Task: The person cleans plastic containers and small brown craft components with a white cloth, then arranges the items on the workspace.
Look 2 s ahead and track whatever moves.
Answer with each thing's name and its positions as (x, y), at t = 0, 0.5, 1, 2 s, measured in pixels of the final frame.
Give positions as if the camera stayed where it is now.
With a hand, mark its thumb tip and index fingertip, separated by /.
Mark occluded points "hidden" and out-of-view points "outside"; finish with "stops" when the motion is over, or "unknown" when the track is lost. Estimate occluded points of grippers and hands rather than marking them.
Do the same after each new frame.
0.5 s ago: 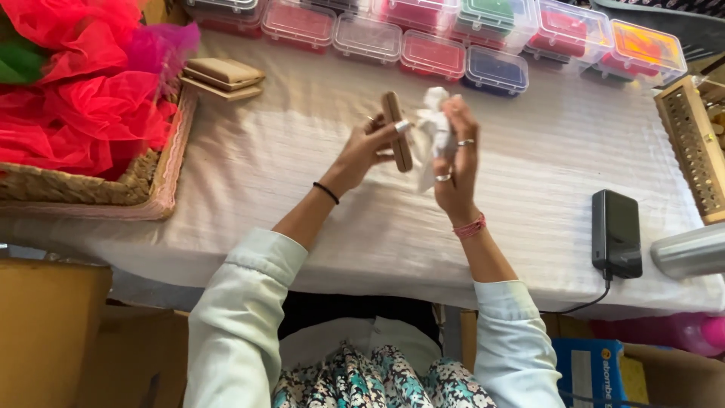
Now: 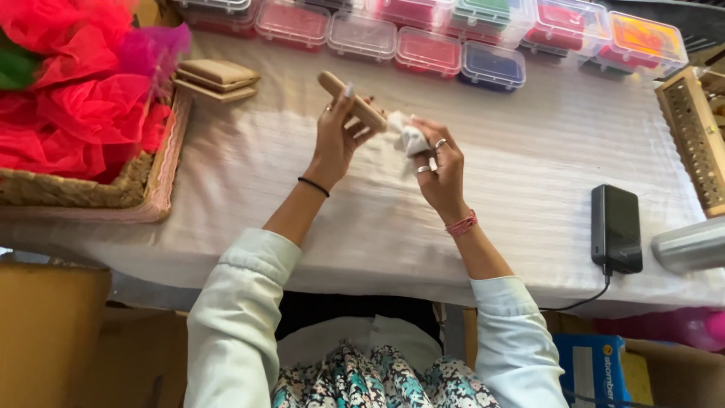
small brown rectangular craft piece: (352, 101) (421, 123) (409, 117) (413, 132)
white cloth: (409, 139) (459, 127) (431, 108) (485, 136)
left hand: (350, 93)/(356, 94) (385, 120)/(386, 117) (398, 138)/(398, 124) (380, 120)/(394, 127)
right hand: (417, 153)/(406, 127) (448, 132)/(462, 95) (429, 147)/(414, 115) (414, 154)/(438, 102)

